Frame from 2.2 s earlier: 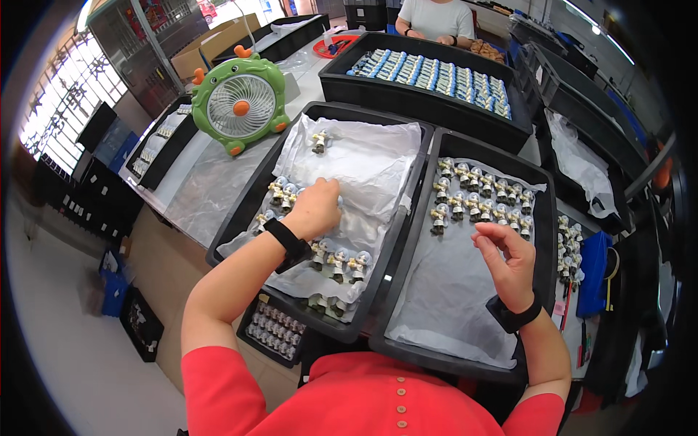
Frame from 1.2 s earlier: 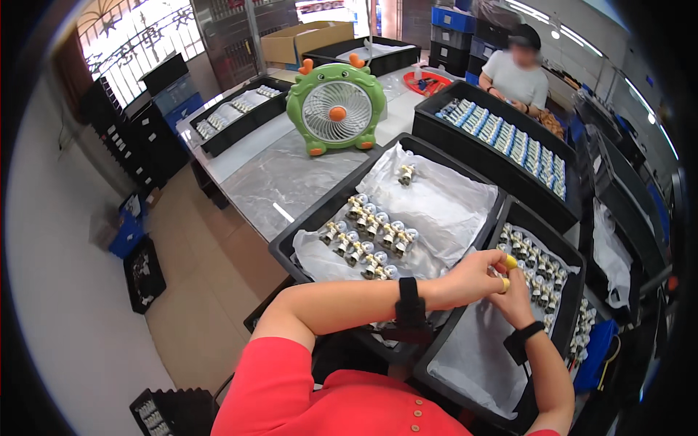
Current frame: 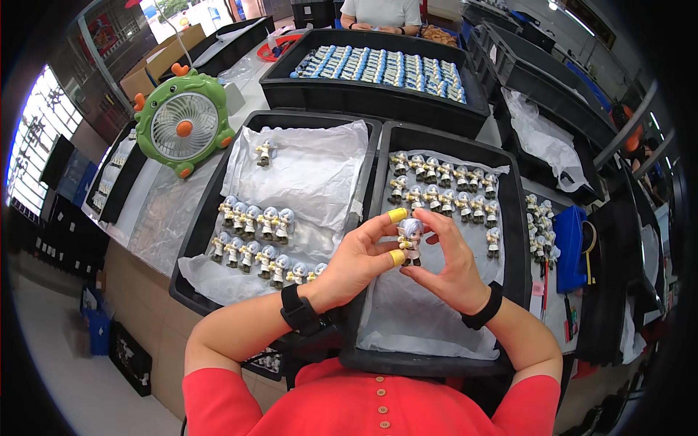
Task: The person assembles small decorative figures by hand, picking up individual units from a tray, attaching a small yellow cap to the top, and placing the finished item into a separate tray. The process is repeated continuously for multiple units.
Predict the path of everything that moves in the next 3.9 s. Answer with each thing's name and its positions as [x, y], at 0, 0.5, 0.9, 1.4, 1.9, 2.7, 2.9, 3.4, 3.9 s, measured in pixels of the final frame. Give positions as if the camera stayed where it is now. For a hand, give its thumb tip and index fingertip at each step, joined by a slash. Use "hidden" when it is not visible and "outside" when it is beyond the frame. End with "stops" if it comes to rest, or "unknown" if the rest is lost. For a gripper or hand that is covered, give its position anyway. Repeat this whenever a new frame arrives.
left hand: [403, 255]/[405, 213] [400, 256]/[403, 216] [399, 253]/[401, 217] [405, 253]/[401, 215] [399, 243]/[398, 212] [393, 233]/[399, 212] [394, 233]/[403, 214] [397, 235]/[413, 214] [397, 238]/[415, 212]

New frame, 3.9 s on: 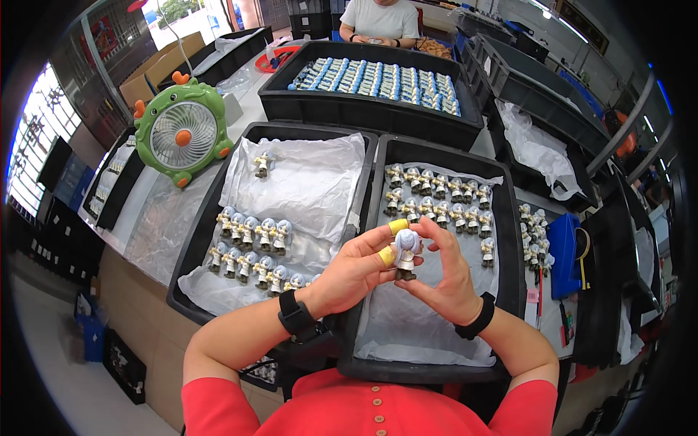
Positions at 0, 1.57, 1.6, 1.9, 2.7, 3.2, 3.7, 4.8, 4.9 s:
white and gold figurine with pale blue hair: [406, 253] [419, 276] [433, 281] [584, 371] outside hidden hidden hidden hidden
white and gold figurine with pale blue hair: [487, 252] [487, 252] [487, 252] [487, 252] [487, 252] [487, 252] [489, 242] [433, 252] [431, 253]
left hand: [394, 248]/[411, 223] [395, 268]/[405, 230] [395, 269]/[405, 231] [383, 251]/[394, 224] [383, 257]/[391, 230] [396, 281]/[411, 261] [413, 284]/[425, 268] [406, 274]/[417, 241] [404, 275]/[415, 242]
right hand: [405, 282]/[423, 219] [434, 298]/[432, 261] [447, 306]/[445, 265] [583, 372]/[592, 355] outside outside/[511, 435] [487, 249]/[493, 236] [433, 274]/[427, 240] [430, 272]/[424, 239]

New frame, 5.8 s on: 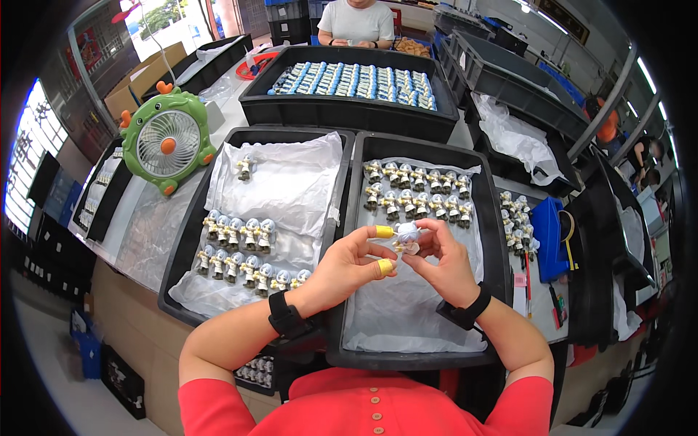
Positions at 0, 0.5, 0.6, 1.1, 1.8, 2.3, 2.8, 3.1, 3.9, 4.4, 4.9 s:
white and gold figurine with pale blue hair: [406, 239] [392, 239] [391, 238] [391, 243] [391, 245] [395, 245] [406, 228] [404, 234] [280, 237] [290, 245] [287, 237]
left hand: [388, 263]/[393, 236] [377, 239]/[389, 221] [375, 236]/[389, 219] [371, 232]/[388, 219] [370, 231]/[391, 219] [371, 230]/[390, 224] [382, 238]/[386, 213] [388, 243]/[390, 213] [275, 243]/[284, 219] [282, 245]/[290, 233] [278, 234]/[293, 217]
right hand: [408, 260]/[415, 228] [413, 258]/[408, 242] [412, 260]/[405, 244] [407, 267]/[404, 247] [403, 274]/[410, 248] [402, 275]/[414, 242] [427, 244]/[421, 227] [421, 251]/[413, 237] [413, 263]/[407, 234] [421, 259]/[414, 236] [419, 256]/[413, 239]

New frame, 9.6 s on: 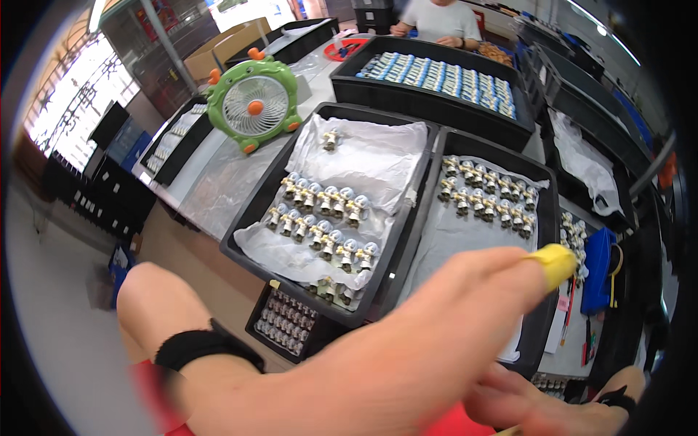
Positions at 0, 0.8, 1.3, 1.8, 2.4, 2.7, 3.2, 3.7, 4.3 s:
white and gold figurine with pale blue hair: [527, 225] [527, 225] [527, 225] [527, 225] [527, 225] [526, 222] [525, 219] [525, 230] [443, 243]
left hand: outside/[477, 370] outside [403, 341]/[442, 290] [468, 307]/[488, 224] [436, 197]/[448, 168] [417, 185]/[435, 208] [444, 220]/[451, 241] [448, 234]/[455, 243] [438, 224]/[453, 220]

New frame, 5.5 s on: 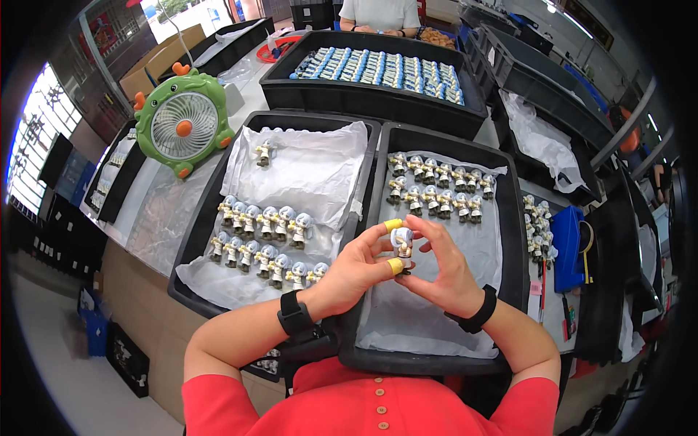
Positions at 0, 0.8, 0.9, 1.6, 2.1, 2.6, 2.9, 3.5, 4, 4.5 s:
white and gold figurine with pale blue hair: [402, 249] [403, 246] [402, 246] [405, 250] [407, 247] [401, 259] stops
left hand: [400, 262]/[402, 224] [405, 265]/[406, 220] [406, 265]/[406, 221] [398, 254]/[408, 220] [393, 248]/[403, 221] [398, 252]/[401, 235] [393, 245]/[413, 233] [394, 239]/[420, 240] [395, 244]/[421, 236] [401, 251]/[417, 231]
right hand: [404, 279]/[411, 218] [405, 276]/[412, 219] [404, 277]/[411, 220] [402, 282]/[423, 208] [404, 279]/[424, 207] [403, 282]/[406, 225] [398, 292]/[412, 220] [393, 299]/[415, 212] [394, 295]/[417, 210] [396, 289]/[418, 211]

